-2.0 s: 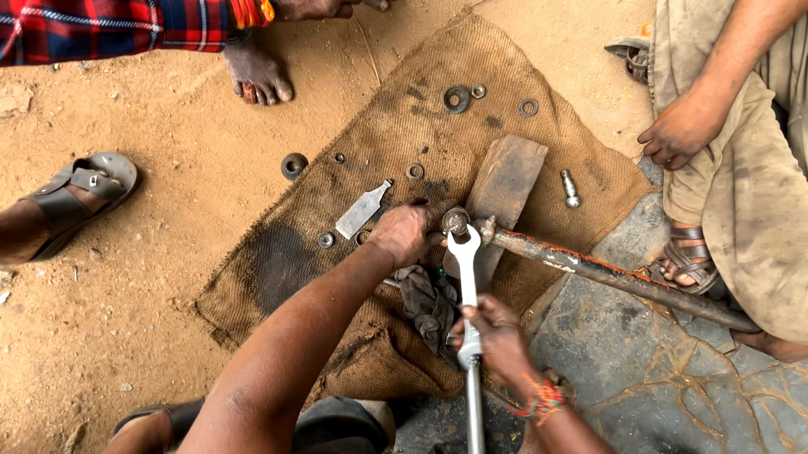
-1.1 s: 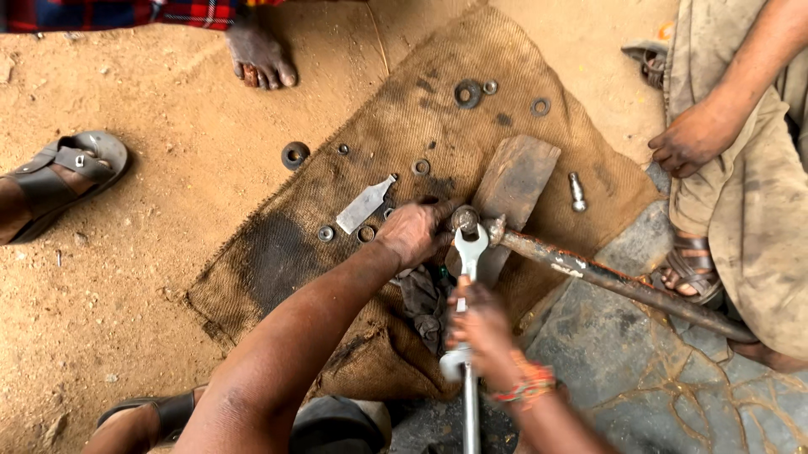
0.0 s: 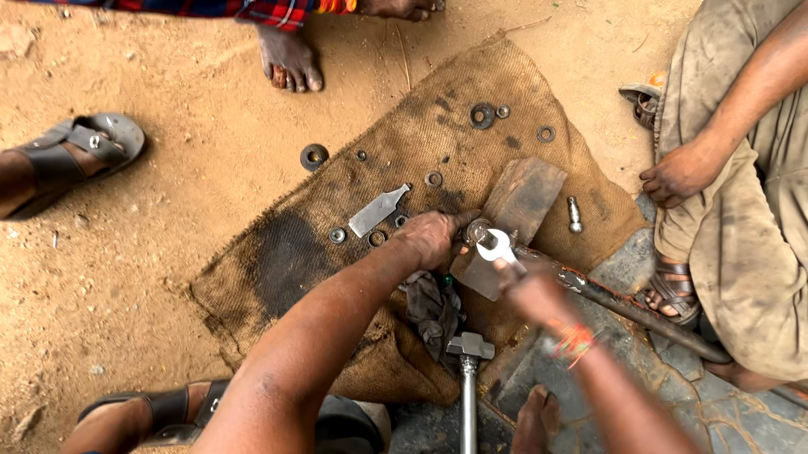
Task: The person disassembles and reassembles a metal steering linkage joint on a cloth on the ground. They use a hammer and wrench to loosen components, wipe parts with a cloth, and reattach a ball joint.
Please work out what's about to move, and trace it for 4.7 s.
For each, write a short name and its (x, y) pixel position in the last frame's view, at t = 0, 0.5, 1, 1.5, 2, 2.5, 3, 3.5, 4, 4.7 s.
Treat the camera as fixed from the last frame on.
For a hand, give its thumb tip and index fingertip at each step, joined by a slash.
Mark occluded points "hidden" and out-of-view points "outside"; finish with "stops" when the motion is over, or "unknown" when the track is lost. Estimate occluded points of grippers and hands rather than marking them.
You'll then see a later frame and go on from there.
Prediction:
silver open-ended wrench: (520, 270) (514, 237) (459, 159) (462, 175) (454, 297) (537, 266) (438, 298) (555, 218) (535, 259) (433, 272)
orange steering linkage rod: (606, 299) (637, 303) (637, 303) (637, 303) (637, 303) (637, 303) (637, 303) (637, 303) (662, 301) (626, 292)
round metal ball joint cap: (478, 233) hidden hidden hidden (483, 232) (483, 232) (483, 232) (483, 232) (475, 228) (463, 238)
left hand: (458, 253)/(478, 212) (476, 217)/(492, 202) (480, 211)/(477, 206) (450, 222)/(456, 214) (456, 312)/(459, 294) (430, 257)/(445, 239) (314, 155)/(324, 161) (341, 153)/(340, 157) (451, 248)/(466, 214) (430, 218)/(420, 242)
right hand: (492, 272)/(502, 278) (516, 239)/(524, 243) (462, 178)/(494, 136) (447, 203)/(457, 177) (448, 335)/(447, 314) (597, 300)/(583, 302) (392, 341)/(393, 336) (597, 199)/(615, 204) (560, 269)/(576, 271) (360, 298)/(387, 263)

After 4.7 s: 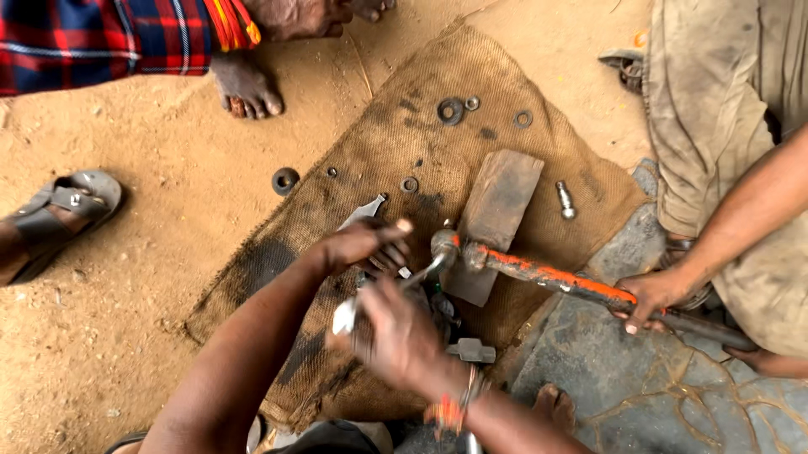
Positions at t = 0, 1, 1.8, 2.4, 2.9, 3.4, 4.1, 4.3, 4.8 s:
silver open-ended wrench: (401, 288) (477, 306) (394, 273) (510, 304) (543, 230) (500, 310) (474, 204) (413, 294) (513, 316)
orange steering linkage rod: (603, 296) (603, 296) (576, 277) (609, 297) (595, 299) (588, 284) (600, 297) (607, 293) (612, 308)
round metal ball joint cap: (443, 245) (443, 245) (444, 239) (462, 243) (459, 246) (461, 239) (456, 247) (464, 245) (464, 251)
left hand: (406, 226)/(403, 251) (470, 278)/(457, 276) (448, 235)/(434, 215) (458, 264)/(447, 218) (469, 269)/(450, 223) (463, 265)/(454, 218) (465, 272)/(445, 223) (451, 274)/(427, 230) (455, 274)/(445, 233)
right hand: (324, 325)/(356, 283) (478, 337)/(477, 335) (368, 287)/(376, 266) (511, 358)/(502, 332) (578, 218)/(582, 210) (488, 384)/(481, 378) (461, 146)/(461, 159) (333, 351)/(353, 310) (528, 354)/(532, 338)

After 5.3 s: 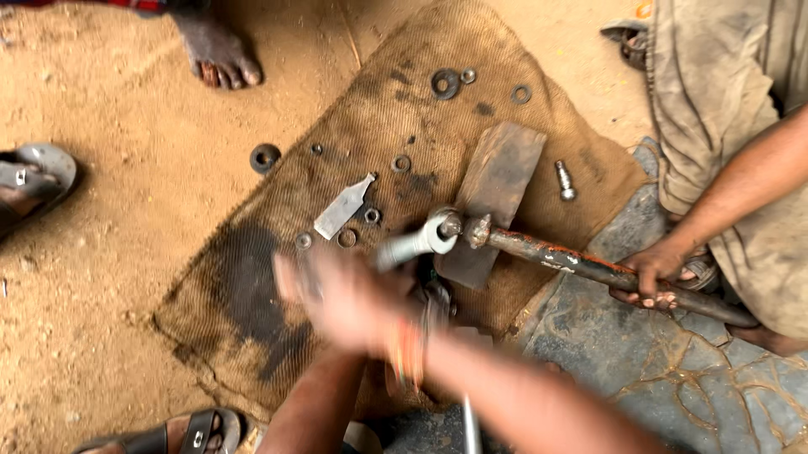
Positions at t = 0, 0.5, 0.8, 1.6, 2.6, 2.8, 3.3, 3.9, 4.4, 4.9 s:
silver open-ended wrench: (385, 255) (523, 217) (387, 285) (514, 292) (493, 337) stops
orange steering linkage rod: (602, 271) (602, 271) (602, 271) (588, 266) (608, 251) stops
round metal ball joint cap: (446, 224) (446, 224) (446, 224) (435, 224) (419, 228) (478, 278) outside outside outside (524, 446)
small metal coil spring: hidden hidden hidden hidden hidden hidden hidden (588, 410) (613, 440) hidden
left hand: (411, 255)/(397, 220) (400, 226)/(398, 213) (370, 227)/(389, 234) (432, 237)/(436, 198) (388, 215)/(410, 212) (438, 237)/(469, 244) outside/(606, 447) (523, 415)/(521, 354) (490, 420)/(539, 378) (492, 415)/(519, 352)
right hand: (341, 260)/(338, 250) (573, 181)/(572, 188) (323, 318)/(321, 314) (512, 324)/(511, 321) (573, 427)/(572, 366) (567, 407)/(566, 358) outside (591, 445)/(597, 406) outside/(641, 444) outside/(545, 422)

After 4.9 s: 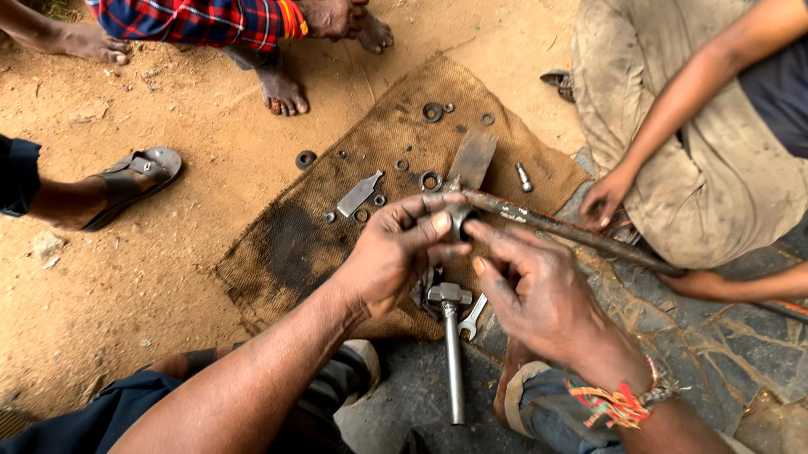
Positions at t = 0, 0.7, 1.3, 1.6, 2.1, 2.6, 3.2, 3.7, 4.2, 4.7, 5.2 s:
orange steering linkage rod: (603, 245) (565, 246) (556, 249) (561, 236) (561, 236) (561, 236) (570, 244) (557, 245) (545, 251) (547, 254) (548, 257)
dirty grey rag: (427, 290) (427, 290) (427, 290) (427, 290) (410, 305) (434, 266) (437, 223) (437, 236) (428, 235) (424, 247) (429, 222)
round metal ball joint cap: (457, 223) (313, 226) (313, 271) (313, 260) (313, 240) stops
left hand: (443, 214)/(462, 196) (313, 224)/(313, 217) (308, 254)/(298, 263) (333, 239)/(331, 241) (400, 278)/(391, 284) (416, 254)/(417, 252) (427, 195)/(423, 187) (424, 201)/(413, 187) (431, 219)/(411, 212) (419, 217)/(420, 216) (425, 216)/(423, 211)
right hand: (480, 265)/(472, 219) (517, 263)/(531, 235) (526, 258)/(540, 232) (455, 298)/(456, 289) (413, 313)/(406, 321) (478, 252)/(488, 233) (530, 249)/(531, 241) (522, 249)/(526, 231) (519, 254)/(525, 239) (518, 254)/(524, 237) (521, 257)/(529, 245)

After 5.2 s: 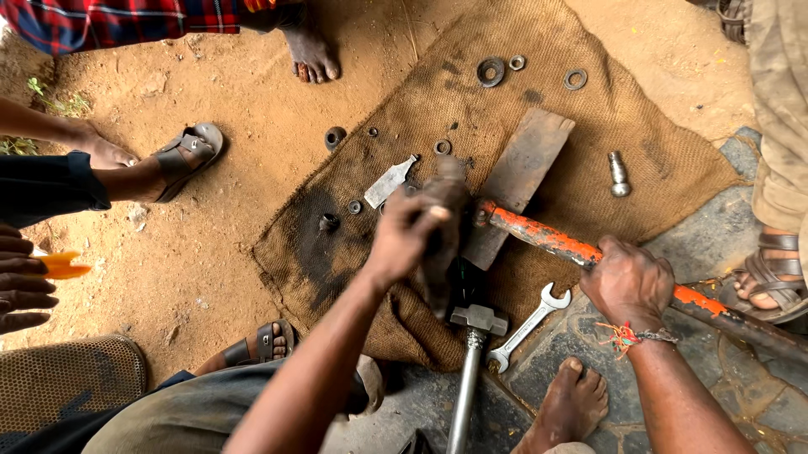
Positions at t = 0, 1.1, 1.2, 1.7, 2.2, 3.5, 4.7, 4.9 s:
orange steering linkage rod: (631, 276) (640, 279) (636, 278) (633, 279) (633, 279) (655, 296) (648, 292) (644, 284)
dirty grey rag: (442, 227) (460, 227) (444, 231) (421, 254) (421, 249) (393, 239) stops
green-handled screwdriver: (466, 270) (466, 270) (466, 270) (466, 270) (473, 270) (524, 222) (527, 210) (532, 223)
left hand: (442, 216)/(446, 204) (457, 166)/(456, 165) (416, 183)/(413, 181) (417, 237)/(410, 217) (414, 239)/(406, 237) (452, 226)/(476, 224) (445, 219)/(475, 222) (445, 217)/(474, 218)
right hand: (586, 271)/(603, 256) (599, 276)/(608, 257) (591, 277)/(607, 250) (471, 295)/(473, 282) (469, 279)/(481, 277) (549, 226)/(571, 227) (548, 222)/(546, 217) (553, 222)/(548, 231)

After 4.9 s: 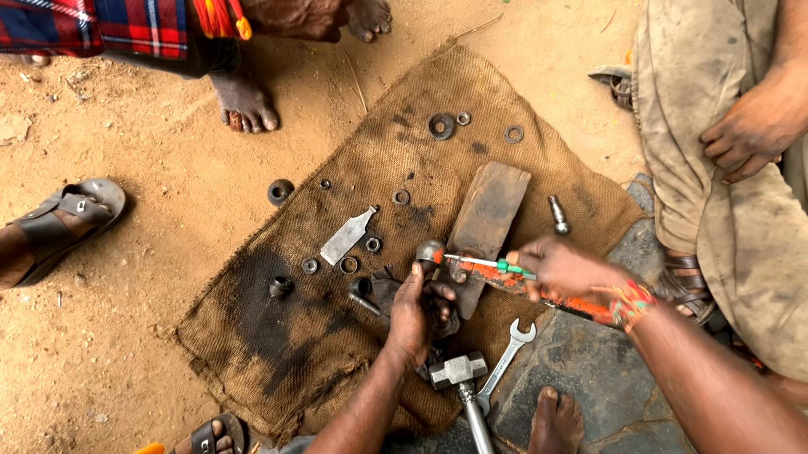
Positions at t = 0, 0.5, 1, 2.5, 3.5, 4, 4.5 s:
orange steering linkage rod: (590, 305) (575, 298) (592, 299) (578, 277) (578, 272) stops
dirty grey rag: (394, 300) (394, 300) (435, 310) (408, 255) (450, 286) (445, 309) (437, 238)
green-handled screwdriver: (500, 265) (600, 253) (531, 310) (537, 236) stops
left hand: (414, 267)/(438, 264) (445, 303)/(421, 269) (417, 339)/(414, 332) (369, 250)/(383, 245) (420, 305)/(428, 293) (416, 315)/(393, 291) (419, 253)/(415, 243)
right hand: (513, 262)/(505, 269) (614, 266)/(570, 262) (542, 315)/(522, 309) (534, 244)/(551, 251) (523, 244)/(548, 254) stops

